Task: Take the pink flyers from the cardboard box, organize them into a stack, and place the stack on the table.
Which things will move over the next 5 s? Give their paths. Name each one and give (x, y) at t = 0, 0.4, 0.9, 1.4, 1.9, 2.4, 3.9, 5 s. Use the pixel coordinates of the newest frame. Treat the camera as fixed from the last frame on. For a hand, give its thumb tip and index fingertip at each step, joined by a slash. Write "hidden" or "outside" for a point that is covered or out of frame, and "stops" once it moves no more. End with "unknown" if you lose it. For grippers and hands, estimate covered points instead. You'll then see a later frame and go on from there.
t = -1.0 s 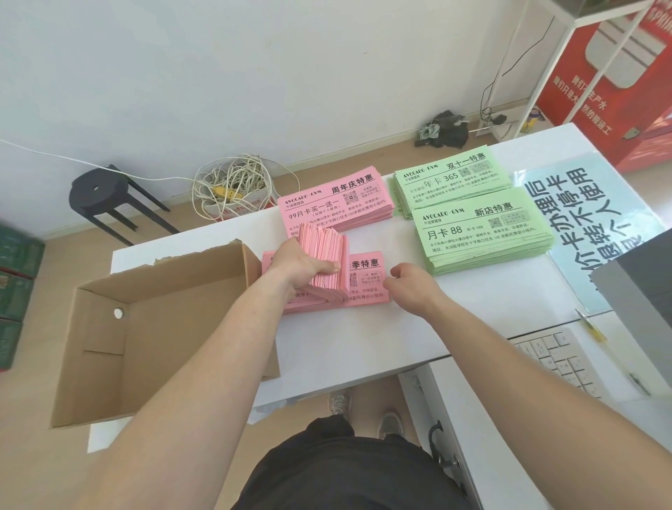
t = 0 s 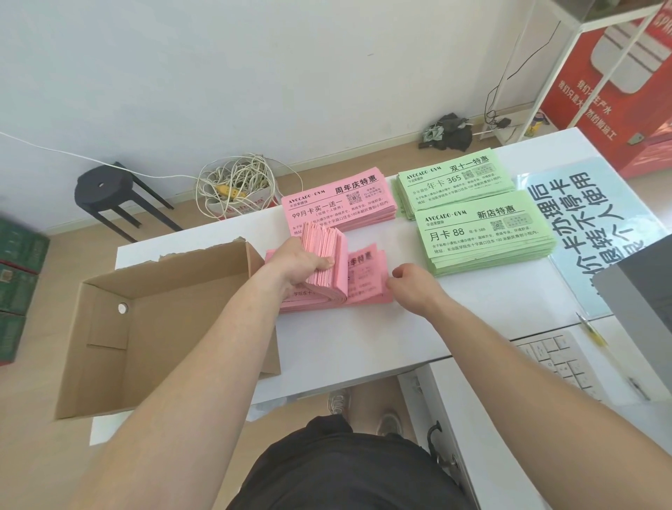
stack of pink flyers: (330, 278) (329, 279) (329, 278) (329, 276) (330, 275) (330, 274) (330, 273) (348, 261)
left hand: (337, 263)/(325, 251) (333, 261)/(323, 249) (324, 252)/(322, 245) (316, 247)/(324, 247) (319, 249)/(331, 246) (321, 254)/(334, 253) (315, 281)/(269, 257) (323, 278)/(298, 277)
right hand: (396, 282)/(398, 285) (395, 281)/(398, 293) (398, 285)/(395, 293) (397, 285)/(398, 297) (403, 288)/(397, 289) (403, 290)/(400, 291) (365, 280)/(388, 268) (372, 255)/(393, 245)

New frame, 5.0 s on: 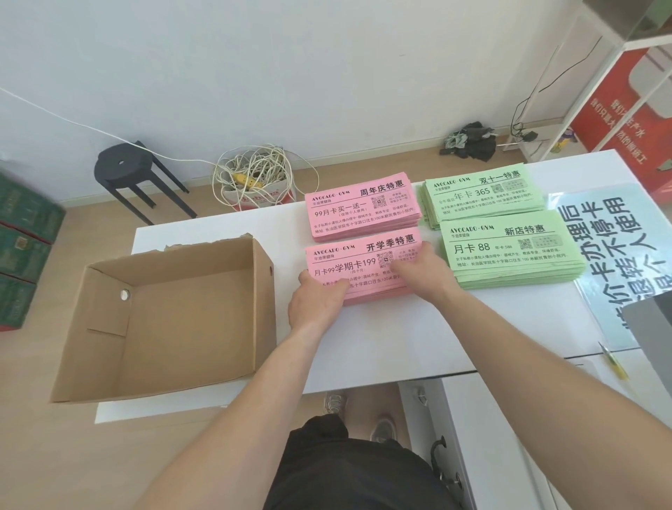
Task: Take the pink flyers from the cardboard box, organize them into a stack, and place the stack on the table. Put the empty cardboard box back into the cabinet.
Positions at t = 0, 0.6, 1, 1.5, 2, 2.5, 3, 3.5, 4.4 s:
open brown cardboard box: (169, 319) (169, 319) (169, 319) (169, 319) (169, 319) (177, 325) (170, 438) outside (306, 452)
left hand: (342, 281)/(315, 277) (340, 302)/(324, 282) (344, 304)/(323, 281) (335, 309)/(305, 258) (130, 380)/(100, 330) (73, 389)/(62, 358) outside outside (254, 481)/(251, 467)
right hand: (393, 262)/(415, 254) (405, 296)/(429, 277) (408, 292)/(435, 272) (398, 305)/(436, 265) (257, 374)/(295, 327) (259, 363)/(266, 348) (282, 501)/(286, 454) outside (355, 476)/(354, 464)

